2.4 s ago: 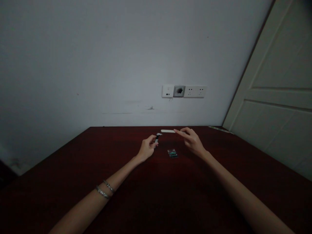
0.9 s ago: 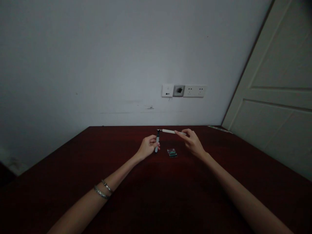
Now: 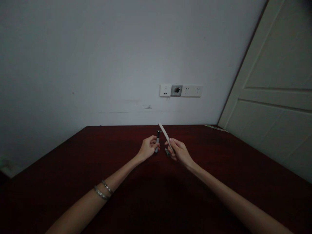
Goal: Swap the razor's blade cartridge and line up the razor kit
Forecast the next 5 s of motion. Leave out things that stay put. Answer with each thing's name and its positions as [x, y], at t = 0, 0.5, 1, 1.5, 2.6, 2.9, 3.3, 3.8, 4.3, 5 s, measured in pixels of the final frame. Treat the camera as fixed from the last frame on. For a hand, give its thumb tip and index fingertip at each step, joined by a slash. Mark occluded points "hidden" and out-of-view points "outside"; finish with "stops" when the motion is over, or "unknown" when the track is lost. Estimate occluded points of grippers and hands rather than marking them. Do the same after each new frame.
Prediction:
white toothbrush: [167, 138] [167, 144] [164, 147] [167, 148] [168, 147] [167, 144] [166, 148] [168, 143] [174, 135] [174, 136]
right hand: [169, 140]/[165, 145] [169, 146]/[165, 151] [166, 149]/[163, 154] [168, 149]/[164, 154] [169, 148]/[166, 154] [168, 147]/[166, 153] [167, 148]/[164, 154] [170, 145]/[167, 151] [176, 138]/[173, 141] [178, 138]/[175, 140]

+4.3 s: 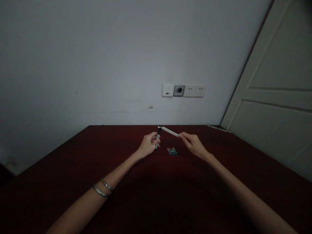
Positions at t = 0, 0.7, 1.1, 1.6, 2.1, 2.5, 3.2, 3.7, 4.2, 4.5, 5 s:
gray and black razor handle: [158, 137] [159, 138] [159, 138] [157, 136] [154, 133] [155, 139] [159, 140] [158, 140] [157, 140] [158, 141] [161, 146]
white toothbrush: [176, 135] [177, 136] [178, 136] [167, 139] [165, 147] [179, 141] [175, 147] [176, 145] [179, 143] [175, 147] [175, 140]
left hand: [160, 140]/[161, 139] [160, 142]/[161, 139] [160, 141]/[161, 138] [158, 140]/[157, 139] [155, 138]/[156, 136] [153, 139]/[157, 136] [154, 141]/[160, 140] [153, 140]/[159, 139] [153, 140]/[159, 138] [154, 141]/[160, 140] [163, 148]/[163, 145]
right hand: [179, 138]/[176, 141] [181, 138]/[177, 140] [181, 139]/[178, 141] [171, 144]/[168, 151] [168, 148]/[167, 156] [182, 142]/[182, 151] [178, 146]/[180, 154] [179, 144]/[181, 152] [181, 143]/[183, 151] [180, 145]/[182, 153] [179, 141]/[181, 149]

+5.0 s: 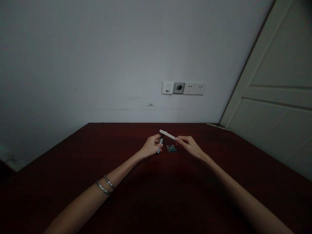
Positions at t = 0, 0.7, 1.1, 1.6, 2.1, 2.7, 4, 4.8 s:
gray and black razor handle: [160, 143] [158, 138] [157, 137] [159, 138] [157, 136] [160, 139] [158, 135] [158, 136]
white toothbrush: [174, 138] [177, 135] [167, 142] [169, 138] [166, 140] [167, 145] [168, 142] [169, 138]
left hand: [162, 145]/[162, 142] [160, 141]/[160, 138] [160, 141]/[160, 137] [160, 140]/[160, 137] [160, 140]/[161, 136] [164, 143]/[164, 138] [163, 138]/[161, 133] [161, 139]/[161, 134]
right hand: [178, 138]/[180, 146] [178, 136]/[177, 143] [168, 143]/[168, 149] [167, 142]/[167, 148] [166, 142]/[165, 149] [168, 147]/[167, 154] [168, 145]/[167, 153] [171, 142]/[171, 148]

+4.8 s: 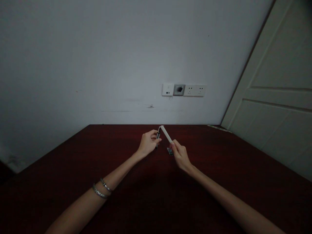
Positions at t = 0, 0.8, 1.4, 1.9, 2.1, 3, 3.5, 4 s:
gray and black razor handle: [158, 137] [159, 143] [160, 145] [159, 147] [160, 146] [158, 146] [153, 136] [159, 137]
white toothbrush: [170, 140] [173, 136] [173, 137] [173, 133] [172, 133] [174, 130] [177, 151] [171, 162]
left hand: [161, 141]/[161, 135] [163, 143]/[162, 143] [163, 146]/[163, 145] [163, 147]/[163, 147] [163, 147]/[163, 146] [161, 147]/[162, 146] [156, 138]/[156, 135] [161, 139]/[162, 136]
right hand: [172, 143]/[172, 150] [175, 137]/[178, 144] [175, 137]/[180, 144] [175, 135]/[180, 140] [174, 134]/[178, 139] [176, 132]/[177, 138] [179, 152]/[175, 152] [172, 163]/[168, 161]

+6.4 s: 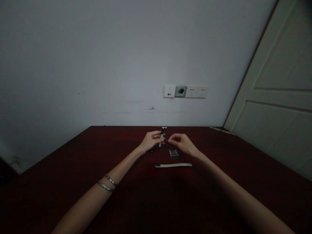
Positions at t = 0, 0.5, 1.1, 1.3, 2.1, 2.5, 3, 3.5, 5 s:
razor blade cartridge: [167, 141] [166, 143] [168, 145] [167, 146] [166, 126] stops
left hand: [165, 140]/[165, 135] [166, 142]/[166, 137] [166, 143]/[166, 138] [166, 144]/[166, 139] [164, 137]/[160, 134] [165, 139]/[162, 135] [170, 143]/[166, 139] [170, 143]/[166, 140] [170, 142]/[166, 144]
right hand: [169, 141]/[169, 143] [168, 142]/[167, 142] [169, 151]/[162, 142] [170, 151]/[163, 143] [169, 127]/[165, 127] [169, 123]/[163, 125] [170, 124]/[162, 127] stops

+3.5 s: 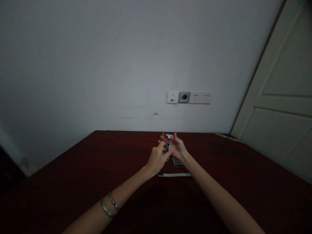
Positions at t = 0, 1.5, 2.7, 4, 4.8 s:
left hand: [173, 152]/[170, 147] [173, 150]/[170, 152] [174, 151]/[170, 154] stops

